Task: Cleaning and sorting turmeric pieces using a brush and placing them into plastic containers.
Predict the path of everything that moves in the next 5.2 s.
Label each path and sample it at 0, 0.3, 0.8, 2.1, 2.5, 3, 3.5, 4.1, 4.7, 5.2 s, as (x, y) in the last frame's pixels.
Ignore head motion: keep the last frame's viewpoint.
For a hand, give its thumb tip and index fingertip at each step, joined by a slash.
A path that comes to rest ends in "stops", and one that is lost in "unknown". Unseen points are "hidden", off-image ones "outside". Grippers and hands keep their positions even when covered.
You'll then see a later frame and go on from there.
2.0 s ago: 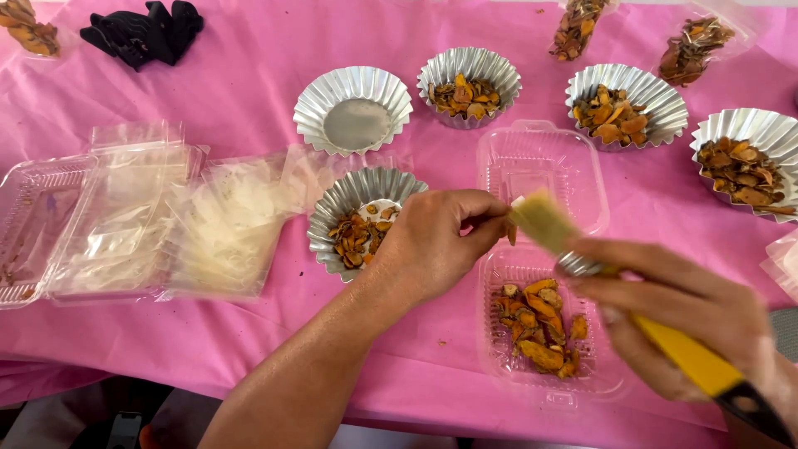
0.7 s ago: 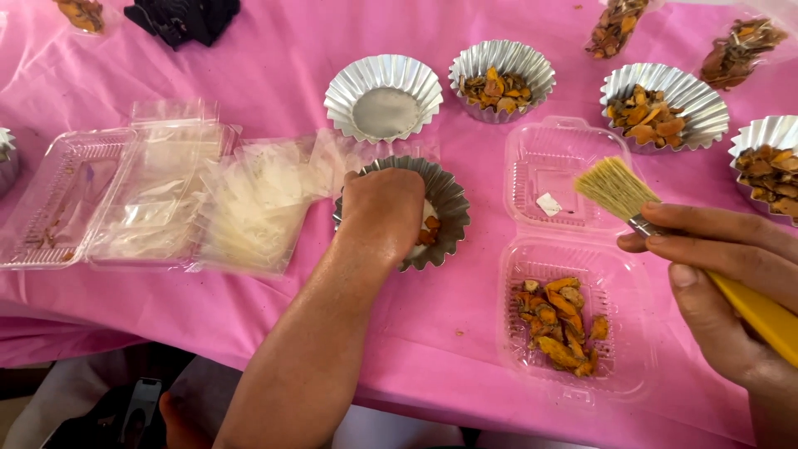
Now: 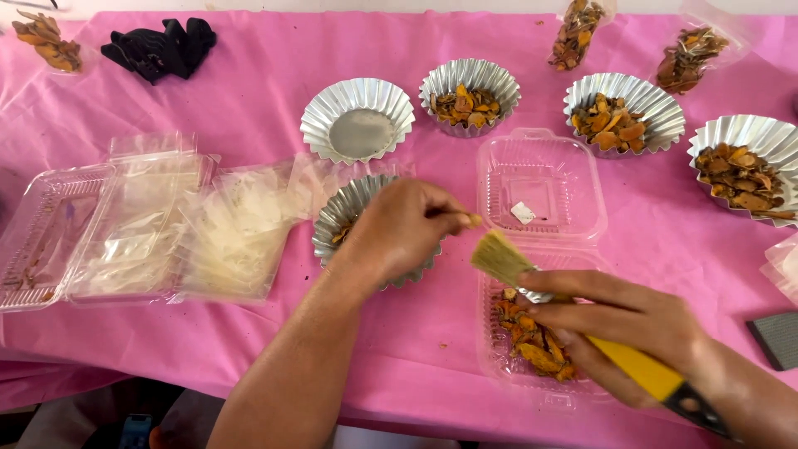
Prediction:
yellow-handled brush: (592, 332) (625, 296) (602, 282) (645, 284) (673, 260) (666, 260) (667, 266) (642, 286) (669, 255) (683, 259)
small dried turmeric piece: (475, 221) (495, 221) (555, 262) (525, 220) hidden hidden hidden hidden hidden hidden
left hand: (468, 220)/(473, 224) (491, 221)/(496, 225) (542, 258)/(551, 253) (520, 224)/(526, 222) (490, 290)/(515, 285) (390, 263)/(407, 271) (397, 240)/(403, 254) (506, 232)/(510, 224) (510, 236)/(515, 226) (505, 225)/(515, 225)
right hand: (565, 321)/(535, 309) (595, 302)/(571, 272) (556, 276)/(554, 257) (609, 254)/(601, 240) (638, 226)/(628, 217) (633, 230)/(623, 221) (627, 238)/(618, 225) (591, 271)/(571, 253) (636, 244)/(614, 217) (636, 247)/(618, 223)

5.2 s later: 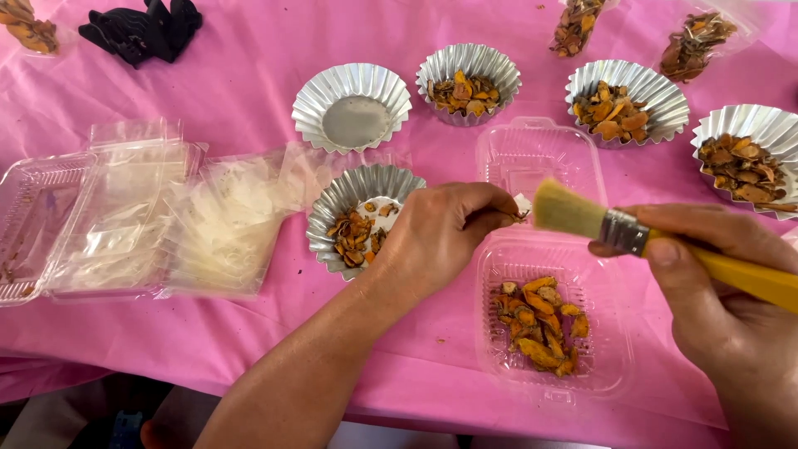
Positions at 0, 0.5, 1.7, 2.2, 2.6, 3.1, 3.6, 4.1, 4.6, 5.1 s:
yellow-handled brush: (692, 252) (677, 240) (694, 225) (693, 229) (682, 229) (629, 281) (666, 286) (626, 267) (633, 276) (633, 276)
small dark turmeric piece: (521, 216) (533, 231) hidden hidden hidden hidden hidden hidden hidden hidden
long dark turmeric piece: hidden hidden hidden hidden hidden (506, 223) (507, 214) (536, 222) (573, 249) (570, 248)
left hand: (507, 216)/(517, 217) (516, 221)/(531, 216) (357, 257)/(373, 260) (371, 249)/(378, 254) (357, 223)/(372, 222) (496, 215)/(508, 219) (498, 208)/(510, 209) (525, 219)/(536, 214) (557, 253)/(572, 240) (558, 252)/(573, 239)
right hand: (643, 239)/(624, 215) (640, 228)/(622, 218) (687, 210)/(658, 194) (674, 212)/(651, 198) (660, 211)/(640, 199) (588, 270)/(579, 248) (620, 272)/(613, 242) (576, 255)/(574, 228) (572, 258)/(579, 237) (577, 253)/(578, 240)

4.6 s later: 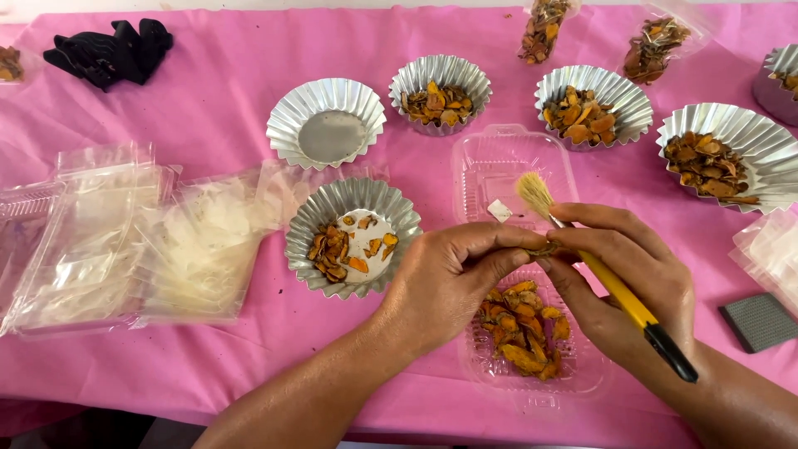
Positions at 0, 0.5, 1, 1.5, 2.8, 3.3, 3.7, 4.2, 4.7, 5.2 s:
yellow-handled brush: (602, 273) (602, 273) (643, 315) (644, 262) (591, 319) (595, 278) (578, 286) (580, 284) (591, 265) (650, 256)
long dark turmeric piece: (540, 251) (540, 250) (509, 229) hidden (569, 361) stops
bright orange turmeric slice: hidden hidden hidden hidden (452, 228) (478, 222) (522, 261) (534, 260) (527, 245) (538, 281)
left hand: (528, 255)/(542, 241) (529, 254)/(544, 240) (499, 234)/(499, 204) (532, 301)/(544, 278) (441, 225)/(459, 197) (479, 226)/(483, 190) (520, 262)/(525, 256) (527, 258)/(530, 249) (512, 243)/(519, 251) (511, 277)/(524, 281)
right hand: (544, 258)/(549, 238) (549, 253)/(549, 240) (607, 304)/(595, 280) (609, 226)/(590, 222) (568, 316)/(545, 295) (550, 269)/(535, 259) (535, 274)/(529, 259) (538, 267)/(534, 254) (575, 255)/(560, 237) (619, 243)/(598, 237)

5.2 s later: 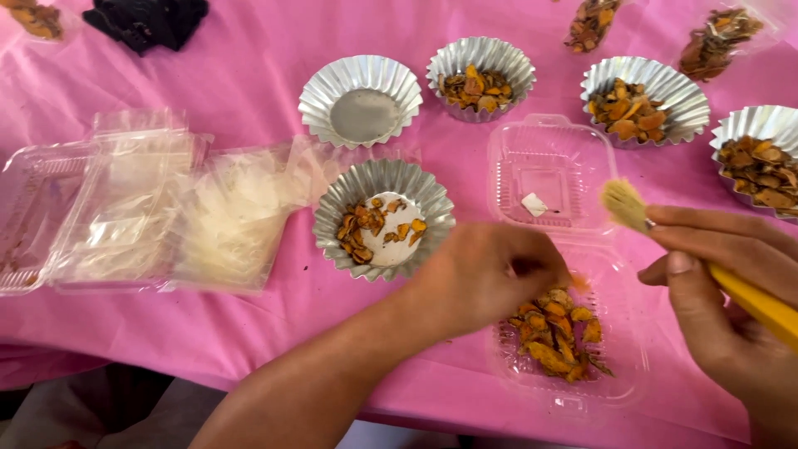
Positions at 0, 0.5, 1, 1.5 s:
yellow-handled brush: (711, 266) (694, 262) (703, 279) (691, 277)
bright orange turmeric slice: (577, 282) (564, 336) stops
left hand: (550, 275)/(562, 280) (369, 241)/(387, 238) (361, 218)/(372, 222) (369, 208)/(366, 220)
right hand: (676, 249)/(652, 241) (666, 248)/(644, 242) (671, 244)/(645, 241) (657, 246)/(635, 240)

